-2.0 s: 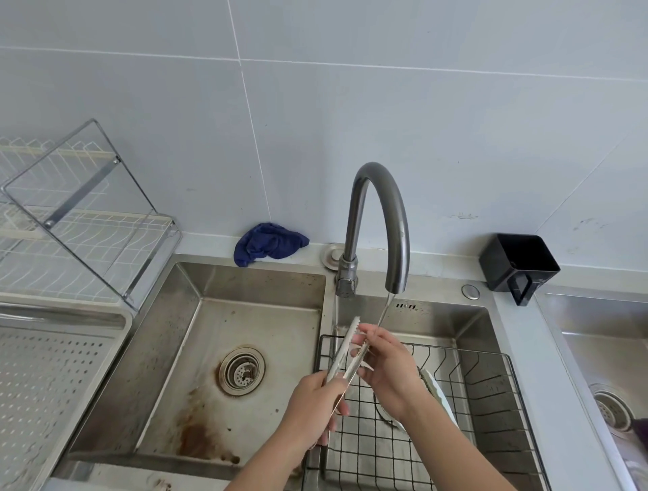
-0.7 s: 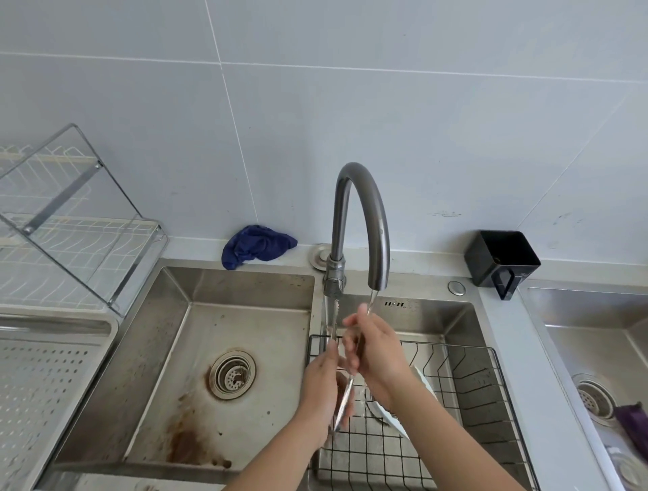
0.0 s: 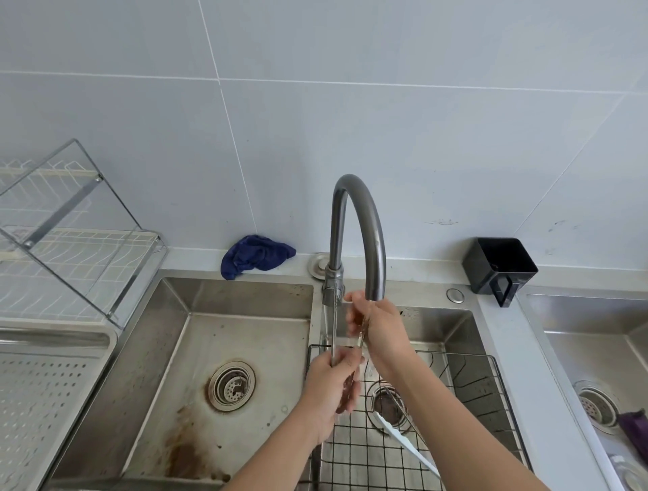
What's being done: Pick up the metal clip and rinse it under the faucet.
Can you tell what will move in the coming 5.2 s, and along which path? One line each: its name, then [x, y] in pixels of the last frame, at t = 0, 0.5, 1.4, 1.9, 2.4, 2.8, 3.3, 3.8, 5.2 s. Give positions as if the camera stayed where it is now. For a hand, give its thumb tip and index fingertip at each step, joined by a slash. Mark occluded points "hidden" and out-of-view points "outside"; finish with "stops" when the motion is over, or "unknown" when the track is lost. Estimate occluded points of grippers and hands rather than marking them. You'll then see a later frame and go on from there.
metal tongs: [344, 349] [354, 329] [371, 344] [358, 345] [362, 357] [364, 362] [375, 384] [360, 365] [401, 459]
left hand: [360, 350]/[361, 365] [362, 343]/[363, 354] [361, 335]/[387, 376] [348, 336]/[373, 360] [353, 352]/[374, 381] [350, 345]/[376, 400] [335, 427]/[340, 415] [329, 464]/[327, 431] [329, 451]/[319, 395]
right hand: [352, 301]/[343, 306] [362, 324]/[363, 329] [374, 309]/[379, 315] [352, 309]/[360, 316] [350, 307]/[362, 307] [350, 318]/[351, 307] [335, 321]/[342, 333] [342, 308]/[348, 319] [356, 304]/[355, 307]

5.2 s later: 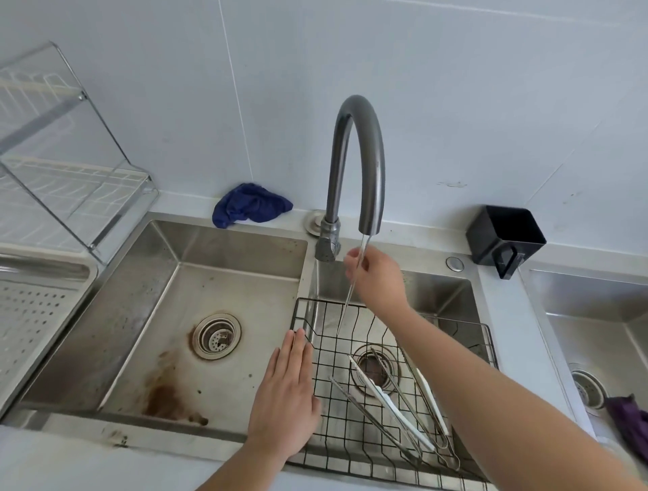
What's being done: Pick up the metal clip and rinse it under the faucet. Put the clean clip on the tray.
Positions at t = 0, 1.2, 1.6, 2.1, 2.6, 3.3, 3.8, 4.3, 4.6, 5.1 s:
metal tongs: [380, 413] [380, 413] [380, 413] [380, 413] [374, 413] [348, 381] [322, 366] [240, 373] [87, 389] outside
metal tongs: [417, 405] [417, 405] [417, 405] [417, 405] [410, 398] [408, 379] [402, 372] [347, 351] [232, 339] outside
left hand: [308, 401]/[303, 348] [312, 396]/[304, 345] [310, 397]/[302, 346] [317, 402]/[312, 370] [364, 399]/[354, 417] [334, 373]/[336, 381] [303, 356]/[307, 366] [213, 365]/[217, 376] [56, 389]/[63, 405] outside
right hand: [350, 256]/[349, 260] [332, 227]/[331, 239] [334, 235]/[333, 241] [415, 379]/[409, 385] [419, 404]/[424, 413] [414, 393]/[411, 403] [409, 392]/[411, 401] [355, 371]/[361, 389] [231, 363]/[244, 374] outside

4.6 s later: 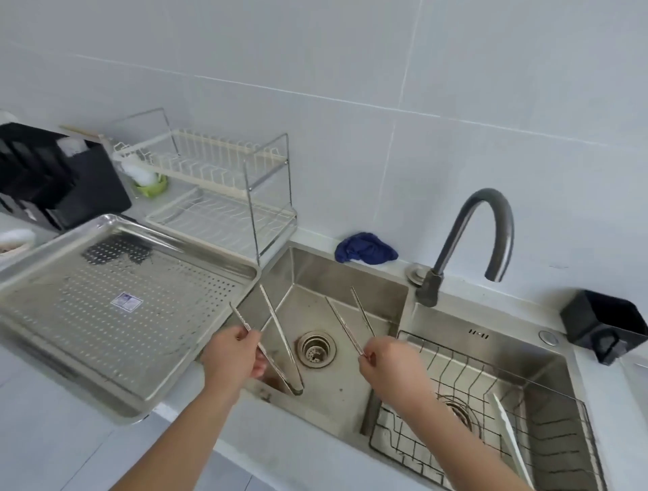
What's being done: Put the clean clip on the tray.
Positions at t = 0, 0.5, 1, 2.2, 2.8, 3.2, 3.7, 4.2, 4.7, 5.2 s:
metal tongs: [271, 344] [126, 324] [96, 315] [83, 290] stops
metal tongs: [363, 339] [211, 310] [172, 297] [135, 289] stops
white-tipped tongs: [509, 437] [509, 437] [509, 437] [509, 437] [509, 437] [509, 437] [509, 437] [509, 437] [494, 443] [490, 440]
left hand: [252, 339]/[256, 350] [106, 313]/[108, 324] [73, 295]/[76, 304] [90, 268]/[93, 266] [148, 283]/[162, 264] [213, 324]/[226, 301] [317, 399]/[324, 370] [399, 418]/[404, 386] [418, 437]/[413, 400] [414, 435]/[410, 399]
right hand: [366, 354]/[372, 365] [202, 321]/[206, 330] [167, 302]/[173, 306] [133, 284]/[139, 283] [168, 296]/[185, 288] [232, 343]/[253, 333] [352, 428]/[368, 417] [439, 451]/[452, 435] [488, 462]/[515, 443] [487, 467]/[514, 440]

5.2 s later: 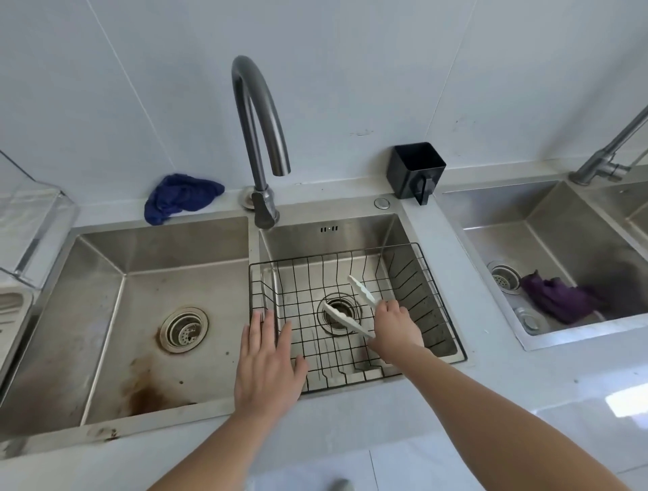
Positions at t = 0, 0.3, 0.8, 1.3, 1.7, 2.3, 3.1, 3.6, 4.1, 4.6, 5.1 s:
white-tipped tongs: [364, 315] [363, 310] [335, 312] [209, 334] [2, 414] outside outside outside stops
left hand: [297, 357]/[286, 326] [298, 357]/[287, 324] [276, 356]/[253, 318] [141, 415]/[94, 378] outside outside outside outside outside outside outside
right hand: [368, 338]/[381, 304] [370, 335]/[378, 302] [338, 343]/[351, 307] [220, 371]/[230, 325] [0, 463]/[34, 400] outside outside outside outside outside outside

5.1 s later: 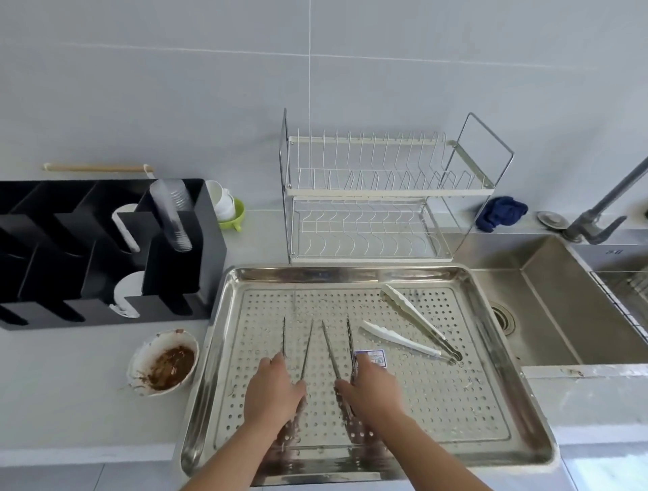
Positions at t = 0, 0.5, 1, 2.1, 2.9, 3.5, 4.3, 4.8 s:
white-tipped tongs: [413, 329] [413, 329] [413, 329] [410, 329] [390, 354] [388, 356] stops
left hand: [304, 373]/[282, 350] [305, 374]/[280, 347] [304, 374]/[278, 350] [274, 360]/[268, 341] stops
right hand: [338, 377]/[354, 361] [331, 374]/[349, 364] [331, 373]/[349, 364] [403, 354]/[419, 315] [372, 365]/[411, 345] [367, 368]/[407, 352] [348, 379]/[353, 375] [348, 384]/[352, 381]

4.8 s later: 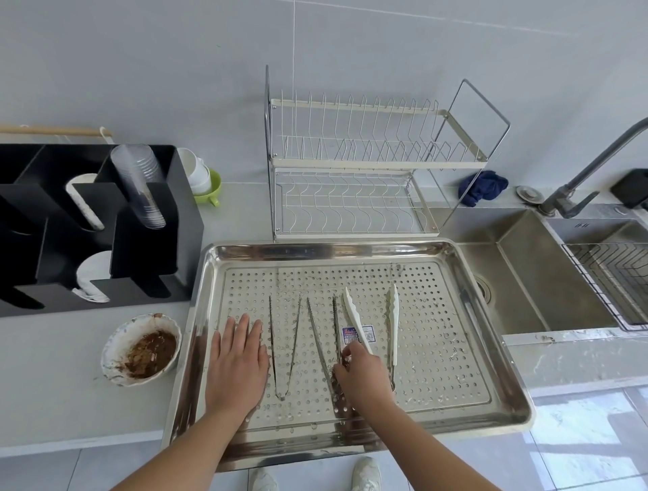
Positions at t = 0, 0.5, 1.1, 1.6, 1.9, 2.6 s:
right hand: [339, 360]/[343, 357] [339, 360]/[344, 353] [366, 353]/[392, 326] [371, 359]/[397, 329] [370, 359]/[401, 331] [369, 355]/[406, 333]

